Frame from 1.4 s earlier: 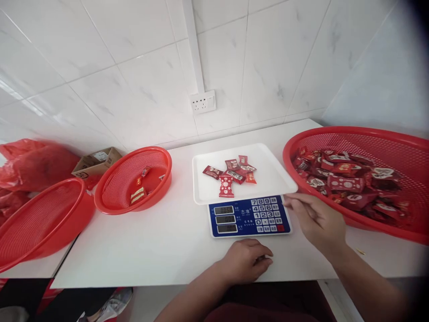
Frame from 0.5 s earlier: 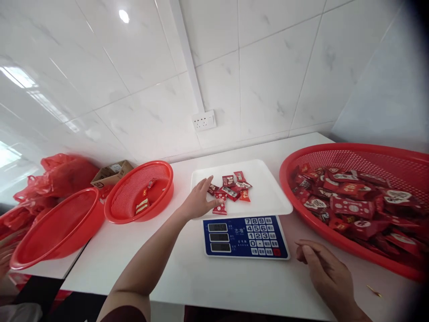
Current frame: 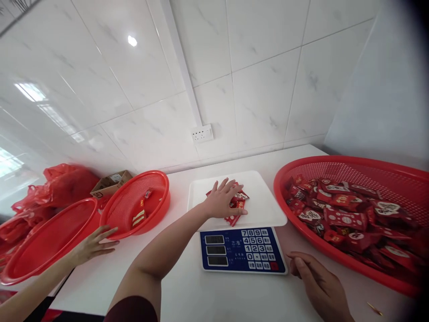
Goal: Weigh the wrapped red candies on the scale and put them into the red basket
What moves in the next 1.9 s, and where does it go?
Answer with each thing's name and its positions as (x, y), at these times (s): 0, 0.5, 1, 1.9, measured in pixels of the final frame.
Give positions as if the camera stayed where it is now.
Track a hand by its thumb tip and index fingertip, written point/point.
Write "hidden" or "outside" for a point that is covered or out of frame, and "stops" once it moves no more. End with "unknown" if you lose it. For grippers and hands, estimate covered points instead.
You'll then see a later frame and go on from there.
bunch of wrapped red candies: (234, 204) (233, 202) (224, 203) (224, 203)
red plastic basket: (52, 240) (52, 240) (52, 240) (136, 212)
left hand: (249, 215)/(244, 187) (239, 203)/(235, 187) (210, 205)/(210, 191) (176, 219)/(172, 210)
right hand: (294, 260)/(288, 259) (292, 255)/(286, 256) (291, 254)/(285, 255) (287, 253)/(283, 252)

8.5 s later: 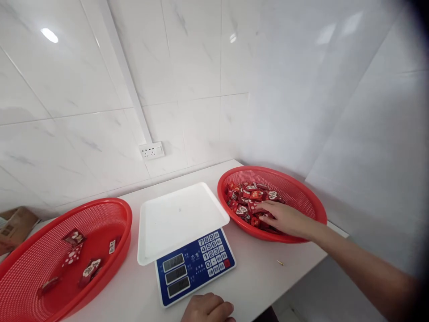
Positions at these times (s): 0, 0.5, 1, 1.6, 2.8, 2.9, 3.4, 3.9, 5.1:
red candy with white dots: hidden hidden hidden hidden (183, 216) (184, 227) (183, 222) stops
dark red candy packet: hidden hidden hidden hidden (156, 245) (137, 256) (133, 291) (154, 275) (157, 279)
red and black wrapped candy: hidden hidden hidden hidden hidden (135, 283) outside (153, 305) (157, 303)
right hand: (263, 218)/(255, 213) (273, 217)/(266, 211) (268, 188)/(265, 184) (262, 190)/(257, 180) (184, 231)/(179, 216) (189, 234)/(182, 214) (211, 220)/(209, 214) (272, 203)/(276, 208) unknown

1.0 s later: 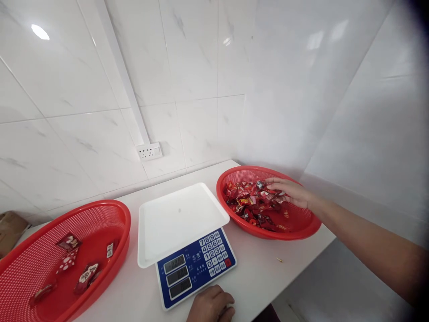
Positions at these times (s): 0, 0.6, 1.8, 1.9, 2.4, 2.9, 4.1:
red candy with white dots: hidden hidden (183, 216) (184, 227) (183, 223) stops
dark red candy packet: hidden hidden (157, 246) (138, 258) (135, 295) (155, 277) (159, 280)
red and black wrapped candy: hidden hidden hidden (137, 285) outside (156, 307) (159, 305)
left hand: (230, 310)/(234, 305) (228, 311)/(234, 304) (149, 255)/(154, 246) (130, 266)/(137, 261) (127, 307)/(133, 303) (151, 286)/(154, 280) (155, 286)/(155, 279)
right hand: (266, 187)/(263, 183) (261, 188)/(255, 179) (186, 231)/(180, 216) (190, 234)/(182, 214) (212, 219)/(210, 214) (270, 201)/(274, 206) unknown

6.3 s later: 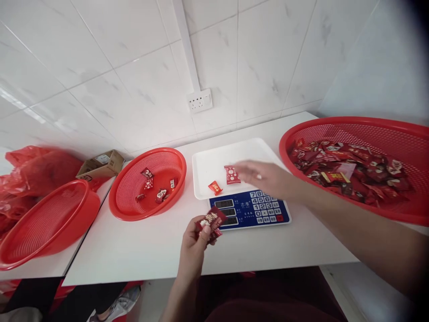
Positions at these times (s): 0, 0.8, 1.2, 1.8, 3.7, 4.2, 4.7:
dark red candy packet: (213, 219) (222, 170) stops
red and black wrapped candy: (214, 234) (221, 232) (240, 222) (245, 179) stops
left hand: (209, 224)/(209, 219) (227, 235)/(219, 225) (226, 229)/(223, 222) (213, 223)/(214, 223) (242, 240)/(244, 240) (241, 242)/(243, 240) (268, 248)/(259, 220)
right hand: (238, 179)/(229, 172) (237, 199)/(229, 193) (245, 215)/(251, 224) (212, 209)/(208, 198) unknown

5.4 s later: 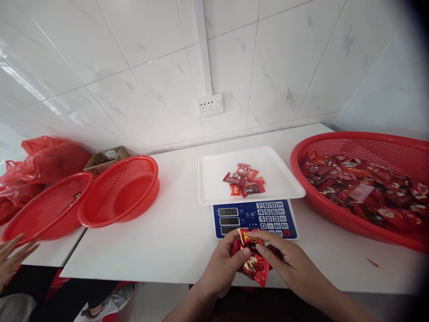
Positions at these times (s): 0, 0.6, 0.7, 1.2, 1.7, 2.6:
red candy with yellow label: (249, 238) (248, 182) (235, 184) stops
dark candy with red ends: hidden (243, 248) (241, 248) (249, 230) (247, 177) (247, 177)
red candy with gold lettering: (255, 266) (240, 265) (239, 267) (243, 264) (247, 263) (258, 277)
left hand: (252, 249)/(250, 234) (236, 246)/(235, 237) (235, 247)/(234, 238) (239, 246)/(237, 232) (247, 262)/(243, 242) (255, 280)/(251, 261)
right hand: (255, 244)/(242, 237) (250, 194)/(246, 171) (249, 201)/(244, 183) (256, 227)/(251, 232) (254, 232)/(245, 221) (260, 272)/(257, 273)

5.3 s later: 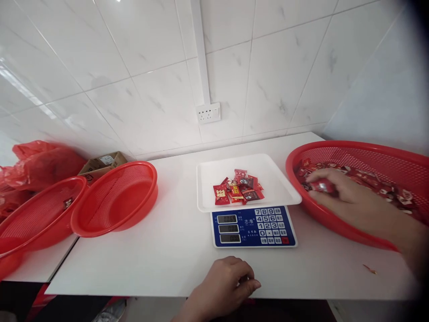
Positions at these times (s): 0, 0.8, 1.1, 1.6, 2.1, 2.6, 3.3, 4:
red candy with gold lettering: (221, 194) (221, 194) (221, 194) (221, 194) (221, 194) (221, 194) (240, 197) (239, 197)
small red wrapped candy: (326, 187) hidden hidden hidden (273, 200) (265, 198) (308, 227) hidden
left hand: (257, 286)/(257, 287) (233, 242)/(233, 230) (237, 220)/(230, 203) (223, 249)/(227, 248) (241, 292)/(249, 280) (237, 292)/(245, 276) (239, 185)/(249, 178) (234, 188)/(242, 182)
right hand: (309, 189)/(306, 183) (246, 170)/(240, 163) (248, 175)/(240, 169) (287, 191)/(282, 178) (272, 205)/(268, 190) (266, 202)/(264, 193) (313, 229)/(304, 219) (259, 190)/(249, 185)

